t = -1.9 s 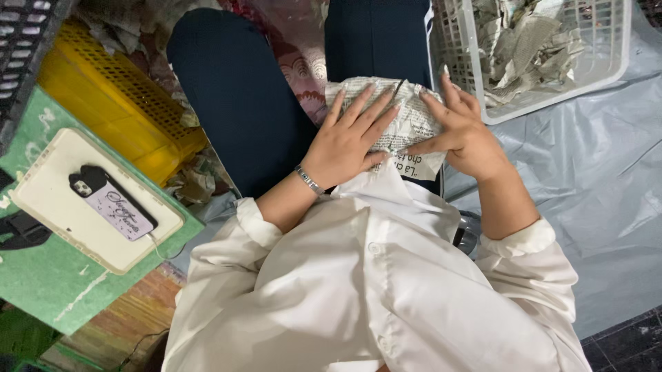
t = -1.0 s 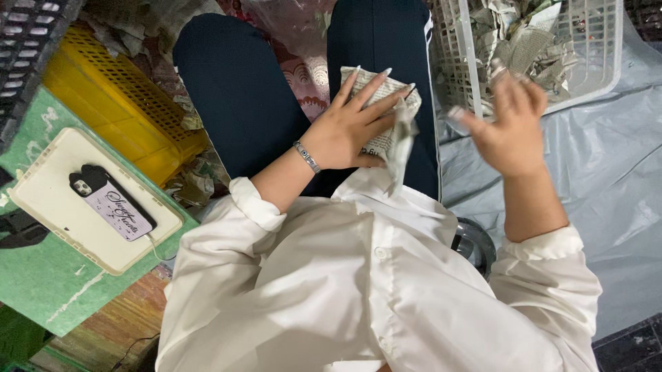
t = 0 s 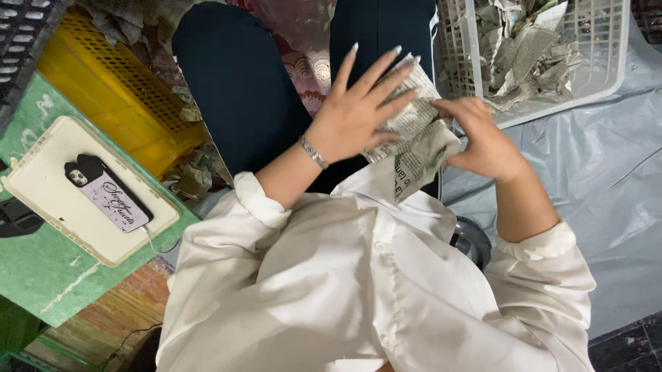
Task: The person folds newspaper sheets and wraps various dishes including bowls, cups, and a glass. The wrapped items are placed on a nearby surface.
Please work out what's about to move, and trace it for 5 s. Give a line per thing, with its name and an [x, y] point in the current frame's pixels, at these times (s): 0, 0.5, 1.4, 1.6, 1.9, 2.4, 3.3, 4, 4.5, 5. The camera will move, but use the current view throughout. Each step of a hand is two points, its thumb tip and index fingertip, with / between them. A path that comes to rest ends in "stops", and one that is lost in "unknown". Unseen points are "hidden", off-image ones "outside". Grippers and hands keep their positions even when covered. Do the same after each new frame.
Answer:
folded newspaper sheet: [416, 129] [414, 108] [418, 115] [428, 101] [428, 103] [424, 108] [420, 104] [421, 95] [429, 102] [426, 99]
left hand: [393, 141]/[413, 93] [391, 110]/[386, 69] [385, 119]/[360, 80] [381, 132]/[363, 100] [389, 136]/[387, 94] [399, 133]/[400, 94] [379, 117]/[395, 107] [424, 150]/[429, 125] [421, 141]/[429, 89] [420, 135]/[443, 100]
right hand: [443, 159]/[434, 104] [431, 143]/[444, 127] [435, 148]/[435, 142] [429, 155]/[434, 142] [426, 158]/[425, 138] [427, 165]/[431, 144] [457, 103]/[455, 103] [439, 85]/[455, 83] [489, 114]/[454, 92] [454, 107]/[450, 94]

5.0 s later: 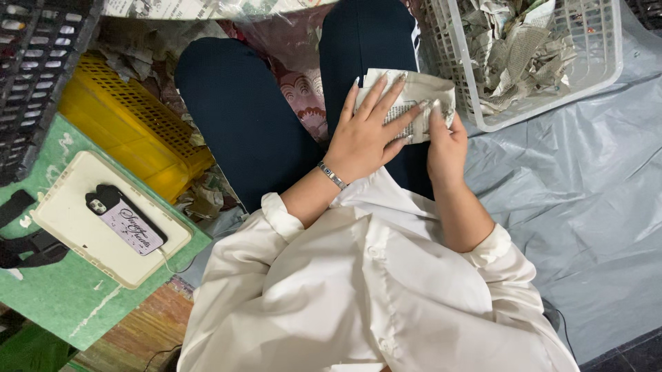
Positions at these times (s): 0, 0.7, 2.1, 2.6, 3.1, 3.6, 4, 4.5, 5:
folded newspaper sheet: [408, 105] [408, 107] [408, 106] [409, 100] [375, 106] [369, 103] [269, 17] outside outside
left hand: [404, 141]/[421, 106] [404, 142]/[416, 104] [408, 140]/[401, 90] [395, 157]/[389, 115] [382, 175]/[344, 102] [335, 118]/[318, 76] [252, 17]/[264, 27] [271, 12]/[290, 24] outside
right hand: [436, 111]/[432, 99] [443, 113]/[441, 110] [434, 141]/[444, 110] [435, 99]/[436, 87] [361, 169]/[360, 116] [366, 149]/[353, 127] [286, 32]/outside outside outside

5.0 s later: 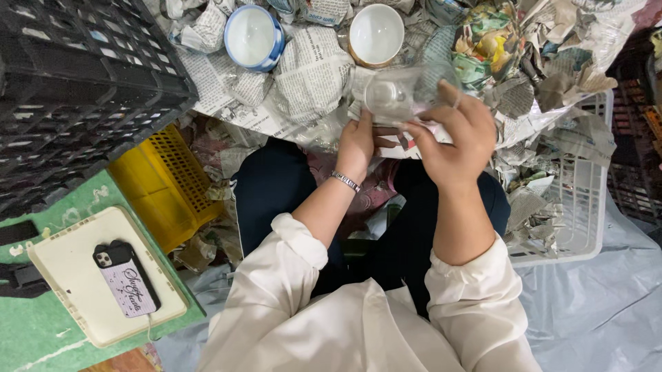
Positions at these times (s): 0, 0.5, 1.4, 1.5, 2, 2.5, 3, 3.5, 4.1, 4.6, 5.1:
folded newspaper sheet: [378, 101] [367, 103] stops
clear drinking glass: [409, 95] [397, 71] stops
crumpled newspaper piece: [251, 87] [251, 87] [251, 87] [251, 87] [245, 100] [250, 117] [330, 118] [338, 119] [323, 124] [337, 129] [321, 123]
left hand: [367, 105]/[388, 124] [387, 136]/[378, 150] [261, 92]/[224, 77] [273, 108]/[232, 81] [263, 108]/[234, 77] [265, 123]/[238, 120] [313, 116]/[342, 96] [330, 110]/[352, 91] [299, 94]/[343, 84] [324, 105]/[349, 88] [294, 100]/[329, 92]
right hand: [405, 126]/[429, 115] [384, 104]/[402, 92] [385, 123]/[422, 67] [393, 113]/[434, 62] [407, 107]/[438, 68] [385, 131]/[413, 90] [349, 142]/[360, 123] [359, 136]/[363, 128] [347, 155]/[365, 125] [337, 158]/[350, 112] [345, 144]/[354, 110]

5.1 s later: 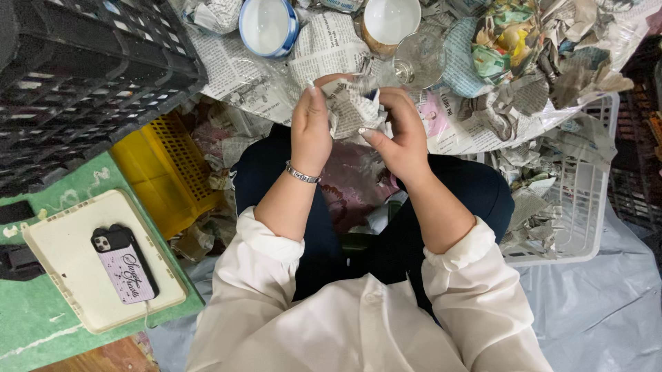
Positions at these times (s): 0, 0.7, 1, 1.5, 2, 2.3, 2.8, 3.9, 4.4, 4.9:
crumpled newspaper piece: [353, 109] [286, 100] [236, 106] [211, 116] [286, 143] [393, 217] [421, 249] [448, 226] [443, 225] [432, 251]
small blue square dish: hidden hidden [268, 110] [265, 94] [264, 75] hidden hidden hidden hidden hidden
left hand: [313, 87]/[348, 81] [247, 91]/[270, 77] [190, 95]/[208, 83] [158, 126]/[174, 111] [246, 130]/[257, 112] [378, 180]/[397, 172] [407, 220]/[397, 182] [416, 276]/[430, 239] [395, 303]/[426, 264] [407, 300]/[426, 257]
right hand: [362, 135]/[372, 101] [303, 129]/[314, 95] [282, 136]/[281, 117] [282, 116]/[271, 98] [322, 179]/[335, 128] [406, 260]/[412, 218] [437, 244]/[432, 230] [456, 196]/[467, 175] [466, 161]/[463, 152] [438, 249]/[452, 188]

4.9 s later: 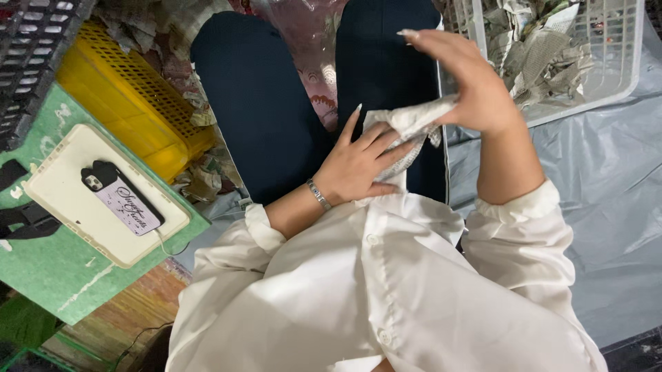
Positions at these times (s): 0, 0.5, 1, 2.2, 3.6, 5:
crumpled newspaper piece: [405, 126] [418, 111] [394, 119] [392, 113] [392, 110] [395, 143]
left hand: [398, 194]/[412, 143] [410, 133]/[424, 113] [397, 163]/[386, 106] [368, 87]/[358, 70] [403, 133]/[368, 58] [386, 116]/[390, 78]
right hand: [414, 123]/[414, 36] [429, 96]/[417, 78] [400, 149]/[386, 143] [381, 172]/[371, 152] [412, 84]/[414, 66] [410, 132]/[385, 131]

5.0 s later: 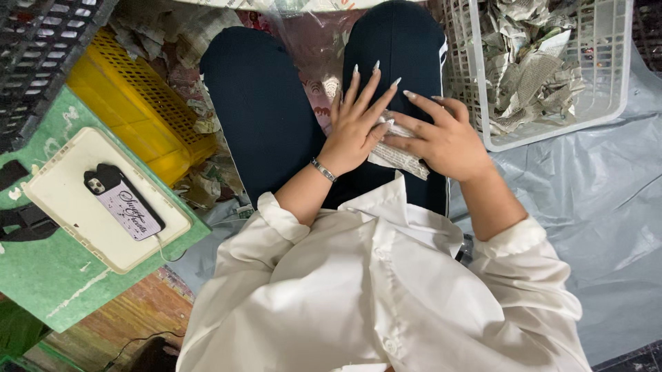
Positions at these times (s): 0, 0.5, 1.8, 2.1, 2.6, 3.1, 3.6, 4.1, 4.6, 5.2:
crumpled newspaper piece: [398, 150] [405, 141] [402, 133] [407, 110] [404, 106] [384, 107] outside outside outside outside
left hand: [390, 124]/[395, 88] [393, 127]/[387, 87] [378, 154]/[400, 131] [392, 114]/[383, 112] [395, 124]/[403, 83] [379, 120]/[348, 59] outside outside outside outside
right hand: [414, 140]/[390, 139] [412, 149]/[421, 118] [420, 148]/[408, 138] [414, 113]/[423, 103] [411, 110]/[416, 78] [402, 111]/[404, 104] outside outside outside outside

